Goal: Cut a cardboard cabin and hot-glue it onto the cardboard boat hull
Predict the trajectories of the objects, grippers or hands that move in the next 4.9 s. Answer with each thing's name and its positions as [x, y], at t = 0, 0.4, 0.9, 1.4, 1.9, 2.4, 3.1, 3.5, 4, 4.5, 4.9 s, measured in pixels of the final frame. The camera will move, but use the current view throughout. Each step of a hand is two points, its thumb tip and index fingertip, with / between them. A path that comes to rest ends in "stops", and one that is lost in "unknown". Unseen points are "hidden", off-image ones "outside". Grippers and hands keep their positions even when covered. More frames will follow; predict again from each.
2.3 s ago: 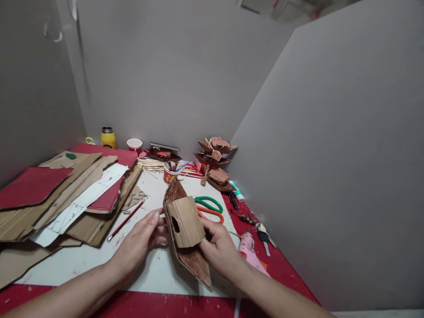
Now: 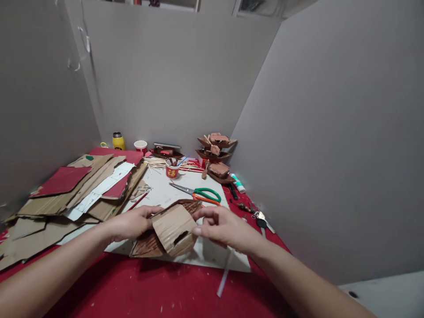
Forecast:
cardboard boat with curved cabin: [171, 229] [171, 231] [171, 224] [169, 214] [172, 216] [171, 224] [169, 223] [169, 224] [170, 223] [169, 222] [166, 222]
right hand: [193, 229]/[194, 224] [187, 233]/[189, 239] [183, 231]/[189, 239] [182, 225]/[179, 229] [184, 214]/[188, 228] [183, 228]/[191, 245] [186, 240]/[180, 244] [186, 239]/[179, 242] [188, 239]/[183, 247] [191, 240]/[185, 240] [177, 237]/[169, 221]

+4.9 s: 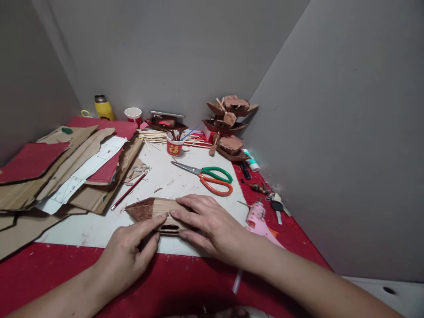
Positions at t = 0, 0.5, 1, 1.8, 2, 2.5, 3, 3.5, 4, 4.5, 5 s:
cardboard boat with curved cabin: [167, 215] [166, 216] [167, 217] [173, 213] [179, 210] [184, 211] [187, 213] [190, 216] [171, 200] [182, 210] [183, 212]
left hand: [156, 235]/[167, 217] [149, 242]/[150, 224] [164, 235]/[164, 232] [169, 231]/[166, 230] [173, 230]/[174, 227] [178, 229]/[181, 228] [175, 235]/[186, 233] [174, 239]/[190, 233] [169, 210]/[167, 214] [180, 220]/[178, 221] [175, 218]/[176, 231]
right hand: [182, 233]/[172, 213] [181, 234]/[171, 213] [180, 237]/[171, 210] [209, 228]/[202, 217] [202, 228]/[196, 220] [203, 221]/[199, 227] [205, 224]/[191, 220] [209, 225]/[200, 225] [215, 222]/[202, 210] [195, 225]/[186, 216] [194, 226]/[185, 233]

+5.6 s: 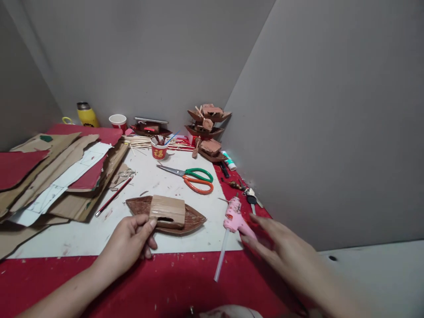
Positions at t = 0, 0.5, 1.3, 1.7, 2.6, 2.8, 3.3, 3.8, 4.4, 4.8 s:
pink hot glue gun: [237, 221] [270, 220] [205, 240] [196, 239] [199, 237] [208, 237] [203, 243] [218, 234] [236, 224] [236, 224]
right hand: [245, 232]/[246, 217] [272, 230]/[264, 222] [200, 252]/[204, 252] [189, 249]/[199, 252] [192, 246]/[203, 251] [201, 243]/[217, 254] [199, 250]/[212, 255] unknown

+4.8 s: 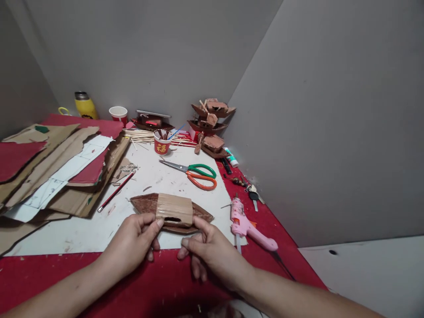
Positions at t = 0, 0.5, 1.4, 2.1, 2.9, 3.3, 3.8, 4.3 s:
cardboard boat with curved cabin: [174, 212] [174, 214] [172, 213] [185, 185] [154, 216] [161, 231] [164, 240] [152, 213]
left hand: [167, 219]/[165, 235] [166, 222]/[167, 236] [171, 231]/[169, 226] [152, 197]/[128, 170] [148, 180]/[163, 182] [162, 192]/[175, 192] [171, 200]/[183, 201] [145, 180]/[159, 183]
right hand: [179, 239]/[176, 223] [177, 234]/[177, 233] [179, 233]/[176, 228] [191, 205]/[184, 200] [210, 203]/[199, 186] [181, 213]/[173, 194] [169, 208]/[162, 215] [189, 210]/[179, 208]

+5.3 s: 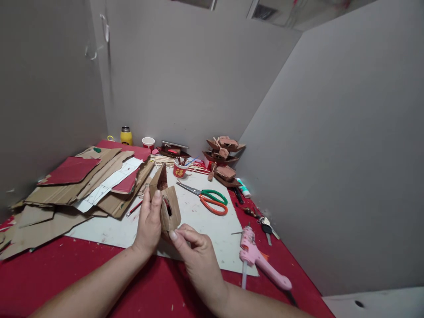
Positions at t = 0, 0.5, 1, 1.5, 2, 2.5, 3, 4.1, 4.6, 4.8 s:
cardboard boat with curved cabin: [167, 210] [167, 213] [171, 217] [186, 255] [198, 225] [190, 234] [192, 236] [192, 231] stops
left hand: [157, 189]/[160, 185] [157, 191]/[157, 184] [158, 190]/[165, 189] [195, 219]/[204, 224] [177, 225]/[188, 201] [178, 224]/[186, 229] [176, 225]/[183, 222] [177, 222]/[179, 224] stops
right hand: [170, 231]/[169, 251] [166, 239]/[167, 251] [167, 259]/[163, 255] [204, 225]/[191, 210] [208, 210]/[201, 211] [200, 223]/[195, 223] [205, 223]/[203, 229] stops

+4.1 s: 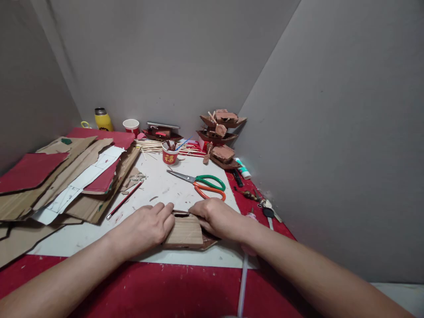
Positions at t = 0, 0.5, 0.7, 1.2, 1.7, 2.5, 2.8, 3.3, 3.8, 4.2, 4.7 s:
cardboard boat with curved cabin: [184, 231] [186, 232] [185, 232] [181, 237] [179, 243] [176, 246] [171, 236] [171, 235] [172, 231] [176, 240] [175, 241]
left hand: [165, 223]/[168, 224] [165, 221]/[169, 226] [163, 222]/[167, 228] [161, 224]/[170, 218] [153, 232]/[157, 238] [149, 235]/[159, 241] [144, 228]/[155, 232] [141, 234]/[154, 234] [140, 229]/[155, 228] [151, 235]/[162, 230] [152, 235]/[161, 234]
right hand: [197, 220]/[198, 227] [197, 219]/[197, 226] [198, 219]/[196, 225] [194, 222]/[196, 228] [192, 226]/[192, 232] [193, 226]/[193, 233] [187, 215]/[177, 204] [190, 221]/[179, 217] [186, 215]/[178, 201] [182, 217]/[183, 223] [180, 220]/[180, 223]

